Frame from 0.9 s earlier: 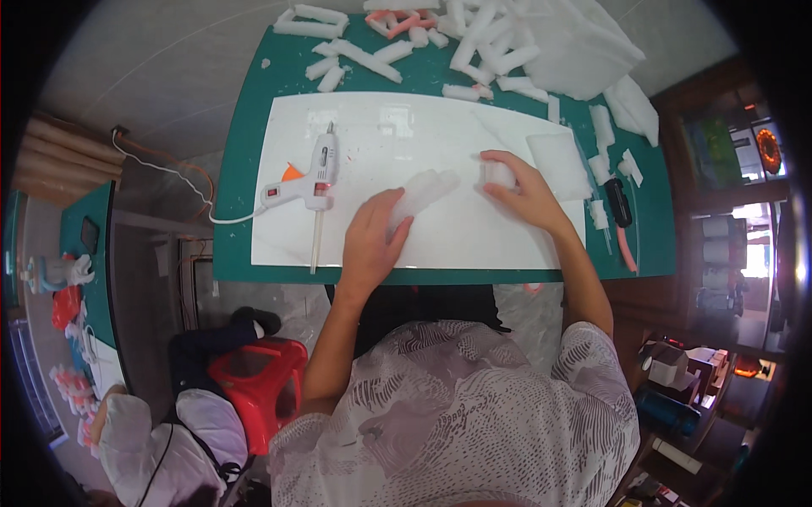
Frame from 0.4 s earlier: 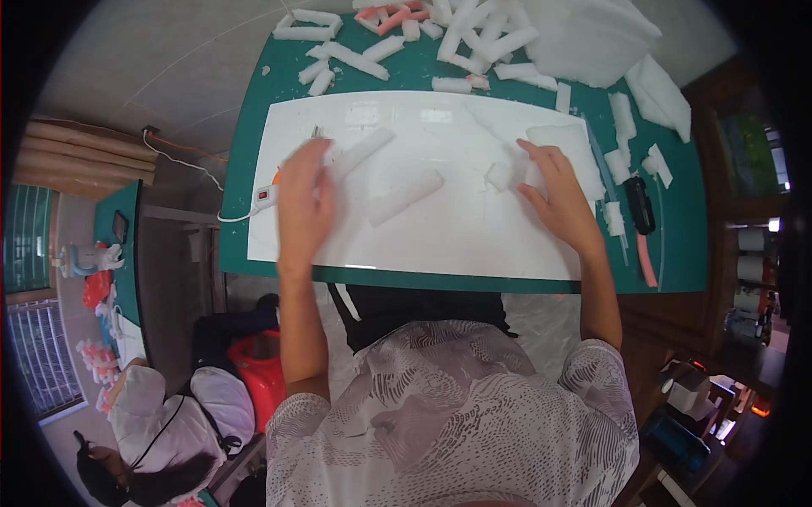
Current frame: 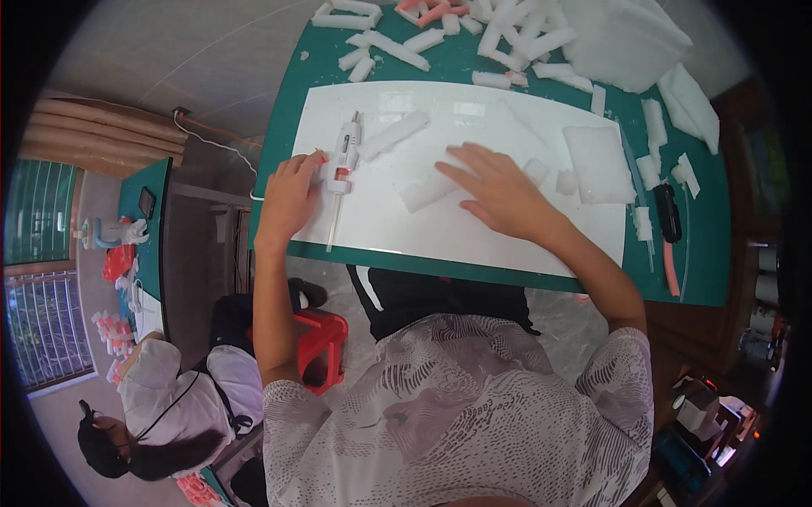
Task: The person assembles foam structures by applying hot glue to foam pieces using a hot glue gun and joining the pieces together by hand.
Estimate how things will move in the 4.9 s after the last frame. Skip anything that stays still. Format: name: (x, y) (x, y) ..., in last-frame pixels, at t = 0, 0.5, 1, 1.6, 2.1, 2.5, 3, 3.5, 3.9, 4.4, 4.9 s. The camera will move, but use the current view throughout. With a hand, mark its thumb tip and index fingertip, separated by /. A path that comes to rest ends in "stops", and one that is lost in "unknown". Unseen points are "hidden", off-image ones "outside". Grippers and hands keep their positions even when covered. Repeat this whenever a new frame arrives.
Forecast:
white hot glue gun: (345, 155) (323, 161) (377, 182) (386, 177) (382, 179) (389, 198) (396, 207) stops
long white foam strip: (435, 188) (445, 159) (452, 167) (455, 165) (454, 166) (465, 144) (456, 155) (455, 158) (454, 160) (454, 164) (462, 149)
left hand: (310, 190)/(322, 156) (301, 191)/(306, 164) (366, 213)/(362, 208) (370, 211)/(367, 207) (368, 209)/(361, 214) (370, 226)/(367, 203) (347, 226)/(368, 202) stops
right hand: (473, 200)/(450, 164) (462, 177)/(459, 158) (466, 180)/(462, 163) (472, 180)/(470, 164) (473, 182)/(469, 164) (475, 168)/(477, 148) (470, 175)/(464, 150) (470, 179)/(462, 153) (469, 179)/(460, 156) (468, 182)/(459, 162) (478, 168)/(470, 147)

